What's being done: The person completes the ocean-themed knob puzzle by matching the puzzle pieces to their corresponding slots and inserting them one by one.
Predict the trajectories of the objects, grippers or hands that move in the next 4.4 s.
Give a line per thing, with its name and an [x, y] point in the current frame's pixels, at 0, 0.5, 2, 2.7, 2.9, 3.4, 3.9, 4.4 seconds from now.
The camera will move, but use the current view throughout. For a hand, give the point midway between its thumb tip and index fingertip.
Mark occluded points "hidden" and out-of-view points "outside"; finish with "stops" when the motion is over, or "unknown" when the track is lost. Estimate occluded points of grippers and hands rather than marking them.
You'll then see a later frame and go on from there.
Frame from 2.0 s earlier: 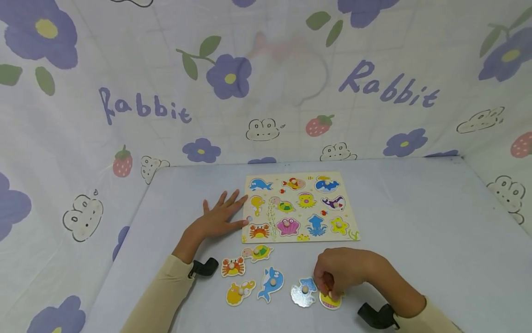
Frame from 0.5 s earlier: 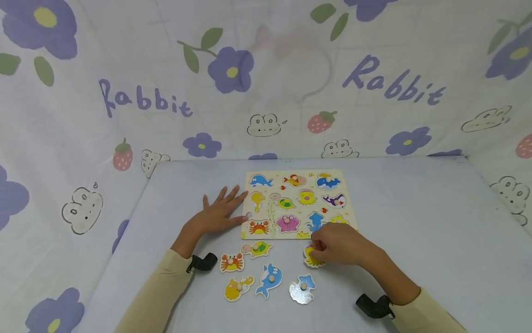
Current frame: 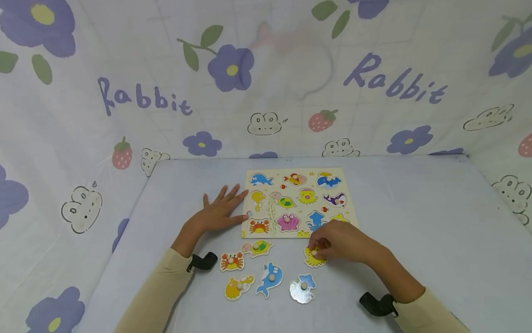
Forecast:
round yellow sea creature puzzle piece: [316, 255] [313, 249] [307, 196] stops
right hand: [313, 247] [312, 241] [307, 193] [306, 194] [309, 190] [309, 231] [305, 279] [306, 278]

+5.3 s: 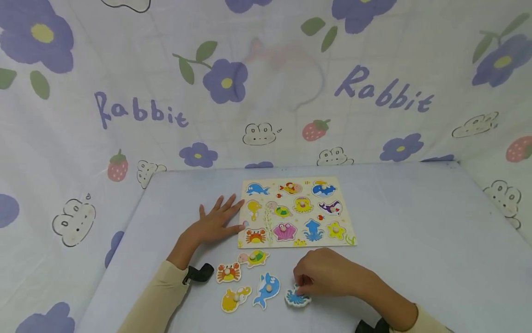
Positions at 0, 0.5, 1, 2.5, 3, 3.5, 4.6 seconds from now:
blue squid puzzle piece: [298, 295] [306, 276] [313, 240] [313, 230] stops
right hand: [299, 282] [306, 265] [313, 235] [312, 224] [311, 224] [298, 231] [272, 271]

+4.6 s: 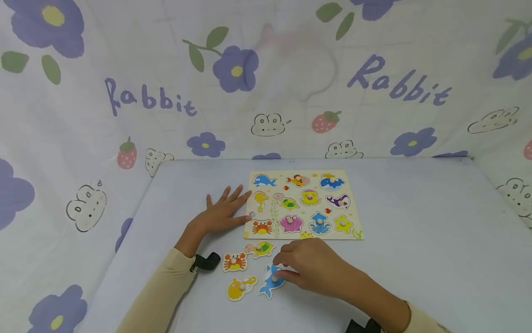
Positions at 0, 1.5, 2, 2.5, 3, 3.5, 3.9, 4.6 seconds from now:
blue dolphin puzzle piece: [274, 279] [265, 289] [268, 287] [271, 283] [282, 265] [284, 265] [283, 262] [283, 235]
right hand: [278, 263] [264, 283] [269, 274] [278, 268] [285, 254] [288, 255] [288, 253] [287, 227]

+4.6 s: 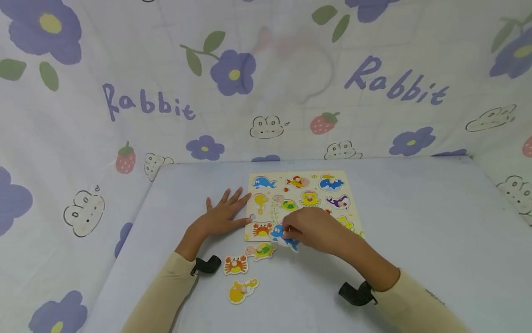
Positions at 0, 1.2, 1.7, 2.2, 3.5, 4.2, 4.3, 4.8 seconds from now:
blue dolphin puzzle piece: [283, 237] [265, 183] stops
right hand: [287, 229] [269, 178] [267, 181] [266, 181] [265, 221] [261, 247] stops

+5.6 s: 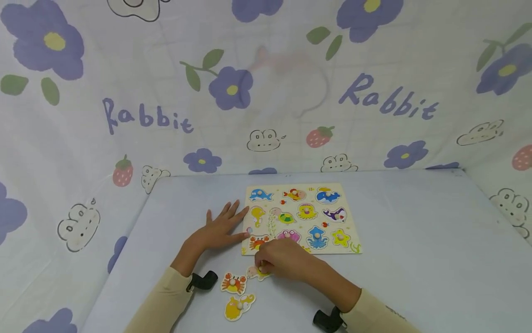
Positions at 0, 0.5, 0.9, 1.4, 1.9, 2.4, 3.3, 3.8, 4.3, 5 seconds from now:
green and yellow turtle puzzle piece: [259, 272] [258, 271] [259, 261] [276, 229] [283, 219] [284, 217] stops
right hand: [264, 262] [261, 260] [263, 250] [277, 224] [283, 214] [285, 212] [283, 213] [269, 221] [253, 249] [236, 277]

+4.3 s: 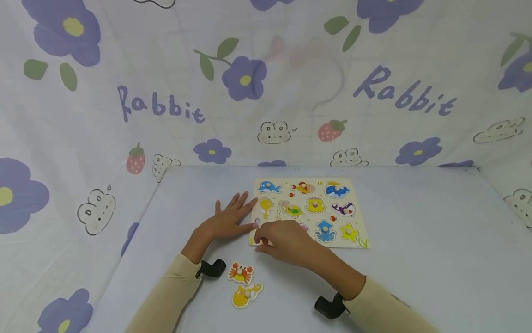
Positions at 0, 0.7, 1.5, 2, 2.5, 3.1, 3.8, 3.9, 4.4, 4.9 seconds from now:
red and orange crab puzzle piece: [240, 273] [239, 274] [240, 273] [246, 258] [261, 234] [266, 233] stops
right hand: [262, 240] [244, 267] [245, 264] [251, 250] [266, 229] [270, 226] [269, 227] [269, 227] [269, 226] [256, 246]

